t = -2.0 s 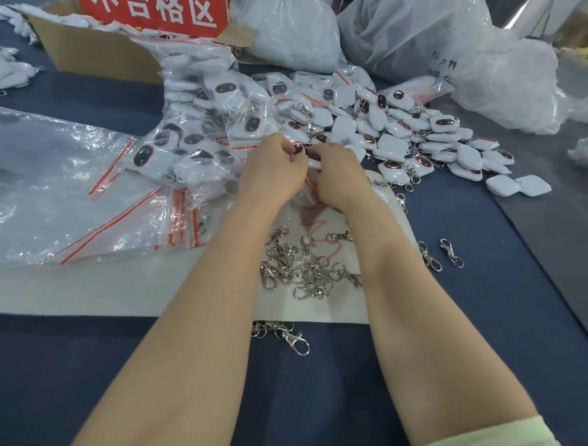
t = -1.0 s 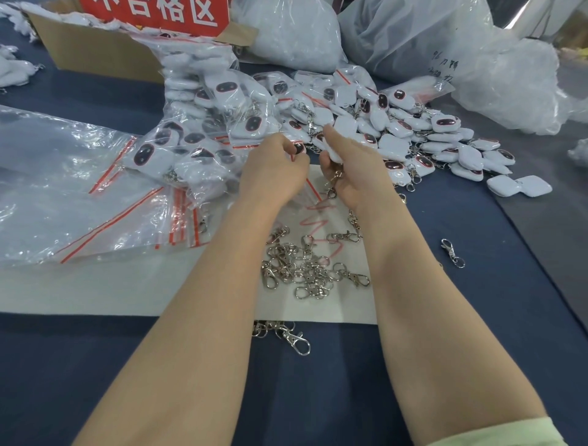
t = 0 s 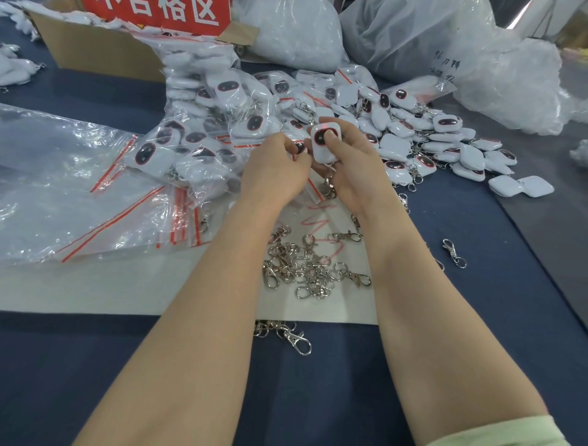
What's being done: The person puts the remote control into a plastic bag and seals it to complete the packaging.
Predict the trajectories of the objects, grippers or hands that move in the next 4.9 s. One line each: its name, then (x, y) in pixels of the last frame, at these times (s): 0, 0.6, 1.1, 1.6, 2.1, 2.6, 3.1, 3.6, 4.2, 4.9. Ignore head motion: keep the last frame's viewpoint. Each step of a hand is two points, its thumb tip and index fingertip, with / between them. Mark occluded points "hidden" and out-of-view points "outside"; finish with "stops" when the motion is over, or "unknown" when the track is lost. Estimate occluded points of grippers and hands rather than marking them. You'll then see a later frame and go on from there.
clear zip bag with red strip: (289, 207) (289, 206) (290, 207) (291, 207) (291, 207) (249, 206) (254, 207) (285, 203) (271, 205) (277, 200)
white keychain remote: (326, 143) (326, 143) (326, 143) (327, 143) (325, 141) (245, 117) hidden hidden hidden hidden
white keychain remote: hidden hidden hidden hidden hidden hidden hidden hidden (349, 135) (333, 147)
left hand: (303, 148)/(299, 146) (302, 147)/(297, 146) (302, 149)/(297, 146) (304, 148)/(300, 148) (304, 149)/(301, 147) (261, 141)/(265, 150) (265, 151)/(267, 158) (301, 155)/(297, 157) (323, 179)/(321, 170) (316, 162)/(304, 159)
right hand: (324, 137)/(318, 123) (315, 138)/(314, 136) (324, 134)/(315, 137) (313, 136)/(313, 138) (323, 139)/(316, 133) (250, 105)/(246, 109) (247, 67)/(237, 48) (330, 157)/(326, 134) (370, 135)/(366, 129) (330, 134)/(325, 133)

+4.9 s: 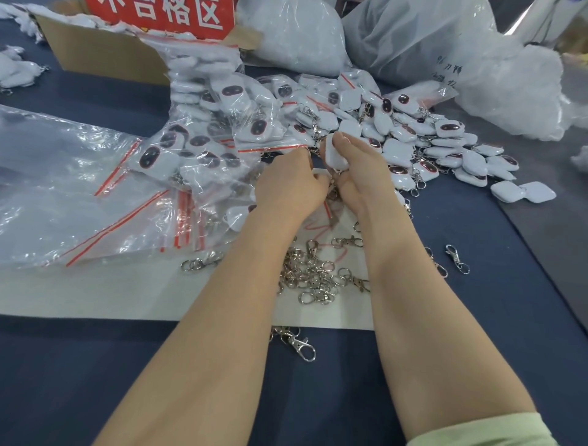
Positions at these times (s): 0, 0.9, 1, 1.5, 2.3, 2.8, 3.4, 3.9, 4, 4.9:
clear zip bag with red strip: (280, 204) (279, 205) (279, 206) (279, 204) (278, 188) (283, 206) stops
white keychain remote: (337, 152) (333, 146) (332, 143) (338, 132) hidden hidden hidden hidden hidden hidden
white keychain remote: hidden hidden hidden hidden hidden hidden (337, 127) (344, 142) (341, 143) (327, 142)
left hand: (320, 167)/(308, 163) (315, 168)/(314, 168) (316, 167)/(313, 167) (316, 165)/(310, 162) (305, 113)/(303, 108) (301, 143)/(301, 143) (303, 145)/(304, 144) stops
right hand: (334, 138)/(329, 137) (330, 138)/(320, 135) (327, 137)/(317, 131) (328, 147)/(323, 132) (308, 164)/(293, 164) (292, 185)/(296, 150) (342, 141)/(339, 132) (347, 117)/(336, 127) (349, 125)/(325, 133) (326, 134)/(318, 135)

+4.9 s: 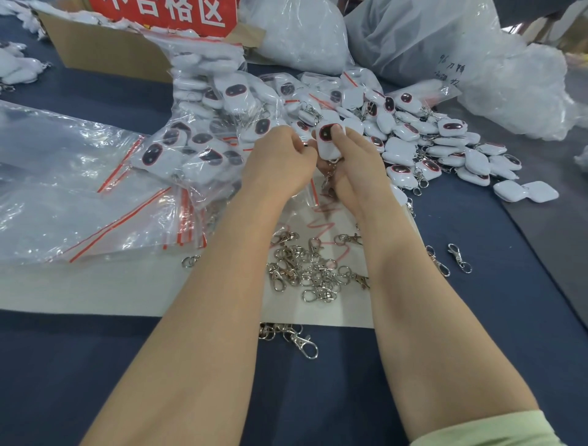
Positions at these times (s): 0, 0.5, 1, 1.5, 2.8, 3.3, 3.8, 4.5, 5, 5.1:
clear zip bag with red strip: (285, 202) (285, 202) (282, 193) (274, 179) (287, 204) (287, 205) (287, 205) (287, 205) (288, 190) (287, 186)
white keychain remote: (330, 141) (334, 136) (317, 131) hidden hidden hidden hidden hidden hidden hidden
white keychain remote: hidden hidden hidden hidden (370, 126) (342, 149) (337, 143) (334, 140) hidden hidden
left hand: (309, 143)/(306, 143) (309, 144)/(307, 145) (308, 129)/(308, 128) (306, 104)/(307, 102) (326, 157)/(326, 158) (326, 157)/(325, 158) (326, 157)/(326, 157) (327, 155)/(328, 158) (314, 117)/(317, 119) (314, 114)/(319, 116)
right hand: (328, 132)/(320, 133) (327, 145)/(317, 131) (316, 127)/(327, 131) (302, 163)/(288, 153) (386, 113)/(374, 121) (327, 140)/(329, 140) (323, 141)/(328, 138) (326, 156)/(315, 141) (318, 150)/(325, 147) (320, 155)/(315, 159)

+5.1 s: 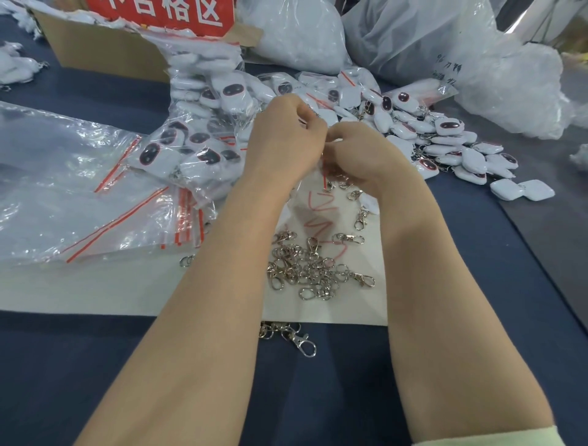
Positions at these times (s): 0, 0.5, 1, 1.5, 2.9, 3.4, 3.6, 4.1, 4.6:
clear zip bag with red strip: (285, 186) (274, 189) (270, 196) stops
white keychain remote: (401, 146) (396, 149) (393, 151) (353, 137) (339, 141) (339, 141) (340, 141) (331, 141) (340, 141)
left hand: (311, 113)/(316, 116) (318, 126)/(324, 128) (322, 154)/(325, 155) stops
right hand: (318, 154)/(312, 158) (376, 150)/(369, 130) (387, 151)/(389, 156) (346, 131)/(346, 128) (332, 135)/(330, 134) (337, 131)/(332, 133) (332, 133)/(329, 135) (334, 135)/(325, 130) (341, 137)/(333, 131)

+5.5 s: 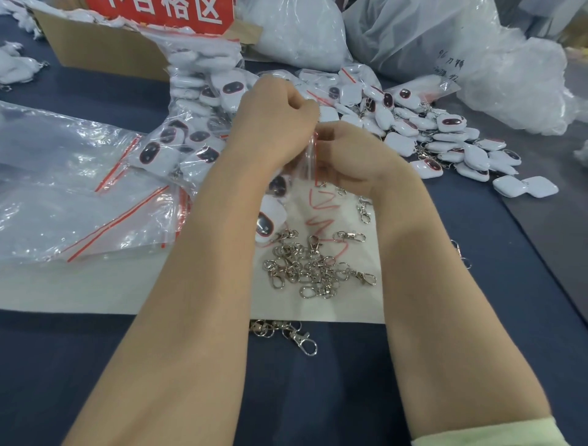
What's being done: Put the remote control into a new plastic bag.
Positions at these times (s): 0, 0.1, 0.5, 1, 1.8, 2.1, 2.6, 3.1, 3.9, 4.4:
clear zip bag with red strip: (280, 189) (280, 187) (286, 186) (298, 156) (323, 135) (323, 136) (322, 138) (324, 139) (327, 130) (329, 130)
left hand: (301, 107)/(305, 122) (302, 102)/(305, 120) (288, 111)/(297, 124) (271, 95)/(280, 99) (327, 152)/(323, 142) (321, 139)/(317, 134) (308, 142)/(296, 132) (303, 145)/(299, 148) (306, 131)/(298, 135) (317, 153)/(308, 139)
right hand: (296, 157)/(285, 159) (291, 161)/(281, 160) (305, 122)/(298, 163) (317, 105)/(321, 121) (347, 110)/(346, 113) (347, 115)/(347, 112) (353, 115)/(350, 113) (355, 115)/(352, 113) (360, 114)/(358, 107) (366, 110)/(361, 102)

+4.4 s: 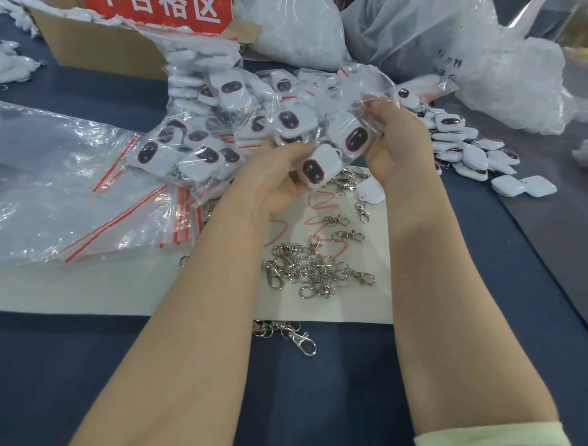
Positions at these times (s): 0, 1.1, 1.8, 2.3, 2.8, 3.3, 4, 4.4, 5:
clear zip bag with red strip: (328, 129) (322, 123) (299, 172) (296, 181) stops
white keychain remote: hidden hidden hidden hidden (374, 131) (361, 132) (365, 125) (368, 115) hidden
left hand: (316, 152)/(307, 138) (325, 126)/(297, 140) (278, 128)/(268, 114) (319, 156)/(313, 151) (323, 161)/(317, 165) (324, 161)/(317, 165) (325, 160)/(316, 166) (326, 160)/(318, 165) (310, 123)/(306, 138)
right hand: (365, 109)/(360, 101) (351, 100)/(344, 94) (315, 128)/(315, 152) (362, 165)/(381, 173) (366, 133)/(367, 128) (352, 126)/(353, 123) (365, 119)/(361, 113) (359, 129)/(359, 111) (321, 151)/(331, 156)

